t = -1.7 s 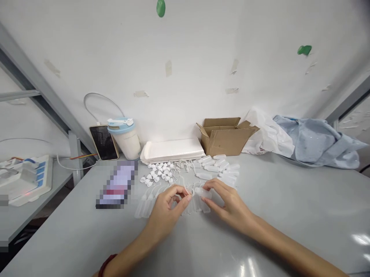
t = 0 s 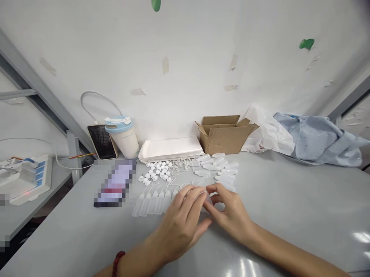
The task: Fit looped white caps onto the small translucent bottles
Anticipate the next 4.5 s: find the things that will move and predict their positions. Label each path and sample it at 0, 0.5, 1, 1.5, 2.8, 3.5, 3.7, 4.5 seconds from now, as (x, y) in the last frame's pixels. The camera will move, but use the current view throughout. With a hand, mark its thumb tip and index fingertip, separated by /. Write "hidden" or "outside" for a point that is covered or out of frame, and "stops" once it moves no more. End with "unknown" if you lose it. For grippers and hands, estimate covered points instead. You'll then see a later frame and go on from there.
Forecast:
small translucent bottle: (204, 203) (211, 200) stops
small translucent bottle: hidden hidden (204, 174) (201, 174) (208, 178) (207, 183) (208, 182) (211, 185)
looped white cap: hidden hidden hidden hidden (190, 178) (199, 177) (203, 176) (210, 174)
left hand: (205, 215)/(209, 196) (209, 199)/(214, 185) (210, 208)/(216, 193) (210, 210)/(214, 194) (187, 178)/(189, 182) (198, 179)/(203, 180) (200, 181)/(207, 178) (213, 196)/(215, 176)
right hand: (204, 199)/(204, 195) (209, 187)/(212, 190) (214, 174)/(207, 172) (207, 183)/(201, 183) (211, 184)/(211, 181) (209, 191)/(206, 178) (209, 190)/(206, 171) (214, 182)/(204, 179)

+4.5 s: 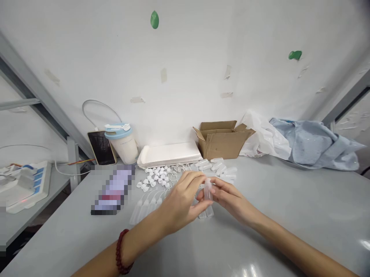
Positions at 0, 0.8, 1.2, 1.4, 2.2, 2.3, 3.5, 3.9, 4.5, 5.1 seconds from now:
small translucent bottle: (208, 191) (215, 204) stops
looped white cap: (208, 180) hidden hidden hidden (209, 191) stops
small translucent bottle: hidden (224, 191) (219, 186) (219, 186) (222, 179) (222, 179) (206, 203) (203, 206) (205, 211) (203, 206)
looped white cap: hidden hidden hidden hidden hidden (189, 165) (196, 202) (195, 203) (198, 206) (198, 201)
left hand: (211, 202)/(212, 181) (222, 217)/(219, 199) (220, 215)/(217, 200) (222, 214)/(218, 196) (185, 165)/(187, 167) (186, 164)/(187, 167) (195, 198)/(189, 210) (195, 200)/(194, 204) (203, 208)/(198, 207) (202, 206)/(200, 206)
right hand: (211, 187)/(201, 184) (228, 181)/(223, 186) (223, 189)/(224, 191) (223, 193)/(224, 193) (220, 181)/(222, 181) (220, 180)/(222, 180) (204, 210)/(200, 199) (205, 213)/(199, 198) (204, 219)/(197, 203) (202, 213)/(200, 203)

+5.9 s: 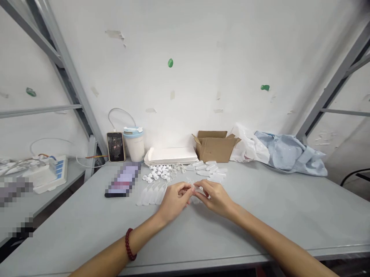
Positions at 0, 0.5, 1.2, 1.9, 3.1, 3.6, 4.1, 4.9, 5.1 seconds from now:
small translucent bottle: (198, 191) (194, 190) (212, 176) (214, 195) stops
looped white cap: (193, 187) (196, 186) (211, 168) hidden (208, 185) stops
small translucent bottle: hidden hidden hidden (213, 178) (215, 175) (212, 172) (204, 173) stops
looped white cap: hidden hidden hidden hidden hidden (187, 165) (195, 165) (197, 170) (196, 169)
left hand: (196, 189)/(196, 193) (196, 196)/(198, 189) (216, 186)/(216, 175) (216, 201)/(211, 195) (180, 171)/(185, 175) (187, 165)/(187, 166) (196, 164)/(195, 167) (202, 168)/(200, 172) (203, 167)/(199, 172)
right hand: (195, 193)/(195, 189) (200, 186)/(199, 182) (212, 170)/(211, 181) (215, 180)/(211, 177) (217, 178)/(214, 175) (212, 174)/(210, 170) (207, 177)/(205, 173) stops

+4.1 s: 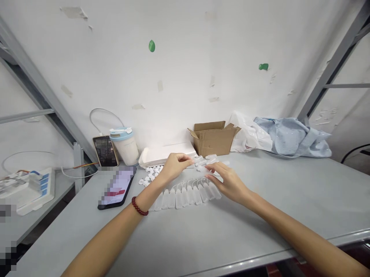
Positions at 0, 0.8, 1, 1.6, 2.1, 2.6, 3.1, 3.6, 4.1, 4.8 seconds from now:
small translucent bottle: (204, 169) (204, 167) (204, 168) (204, 168) (205, 170) (206, 175) (204, 189) (157, 244) (144, 242) (139, 243)
looped white cap: (194, 162) (196, 168) (195, 167) (197, 165) (201, 167) (204, 170) (203, 180) (160, 225) (146, 221) (143, 223)
left hand: (195, 162)/(194, 164) (202, 165)/(200, 170) (202, 164)/(199, 170) (201, 164)/(201, 167) (205, 168)/(204, 170) (209, 172)/(204, 176) (203, 198)/(209, 184) (151, 252)/(162, 228) (137, 252)/(148, 229) (133, 253)/(147, 229)
right hand: (208, 174)/(205, 169) (209, 173)/(206, 166) (209, 174)/(205, 168) (208, 174)/(205, 169) (208, 175)/(204, 166) (206, 176)/(202, 175) (202, 183)/(194, 179) (196, 194)/(193, 194) (200, 183)/(199, 187) (205, 174)/(204, 180)

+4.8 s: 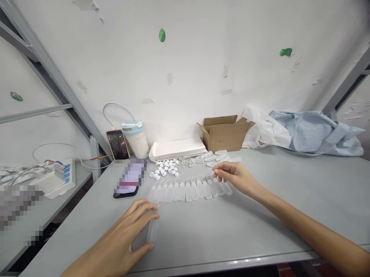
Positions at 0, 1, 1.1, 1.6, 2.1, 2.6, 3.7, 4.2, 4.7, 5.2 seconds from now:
small translucent bottle: hidden (212, 164) (212, 164) (214, 166) (204, 180) (203, 182) (204, 186) (205, 191) (198, 197) (161, 232)
looped white cap: hidden hidden hidden (183, 154) (187, 176) (190, 182) (196, 180) (198, 182) (200, 183) (166, 211)
left hand: (147, 239)/(159, 218) (186, 150)/(188, 151) (185, 150)/(187, 150) (183, 152)/(186, 153) (187, 174)/(187, 177) (191, 180)/(192, 184) (197, 184)/(196, 177) (206, 199)/(207, 185) (194, 206)/(201, 189) (152, 242)/(167, 216)
right hand: (216, 170)/(215, 175) (225, 169)/(214, 171) (226, 170)/(213, 171) (220, 165)/(215, 168) (209, 183)/(213, 185) (209, 187)/(212, 189) (207, 195)/(200, 179) (205, 194)/(202, 183) (206, 191)/(203, 183) (206, 186)/(204, 182)

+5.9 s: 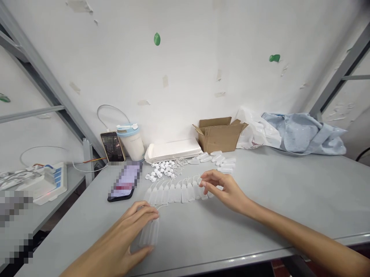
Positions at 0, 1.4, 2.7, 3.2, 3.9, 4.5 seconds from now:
small translucent bottle: hidden (194, 160) (195, 178) (194, 182) (193, 186) (193, 187)
looped white cap: hidden (176, 160) (182, 176) (182, 178) (185, 178) (187, 179)
left hand: (144, 243)/(160, 218) (176, 161)/(177, 164) (185, 175)/(184, 176) (184, 175)/(185, 180) (188, 177)/(188, 182) (189, 181)/(187, 170)
right hand: (204, 183)/(202, 181) (199, 164)/(193, 163) (199, 182)/(193, 176) (198, 186)/(191, 179) (197, 190)/(192, 181) (194, 192)/(190, 179)

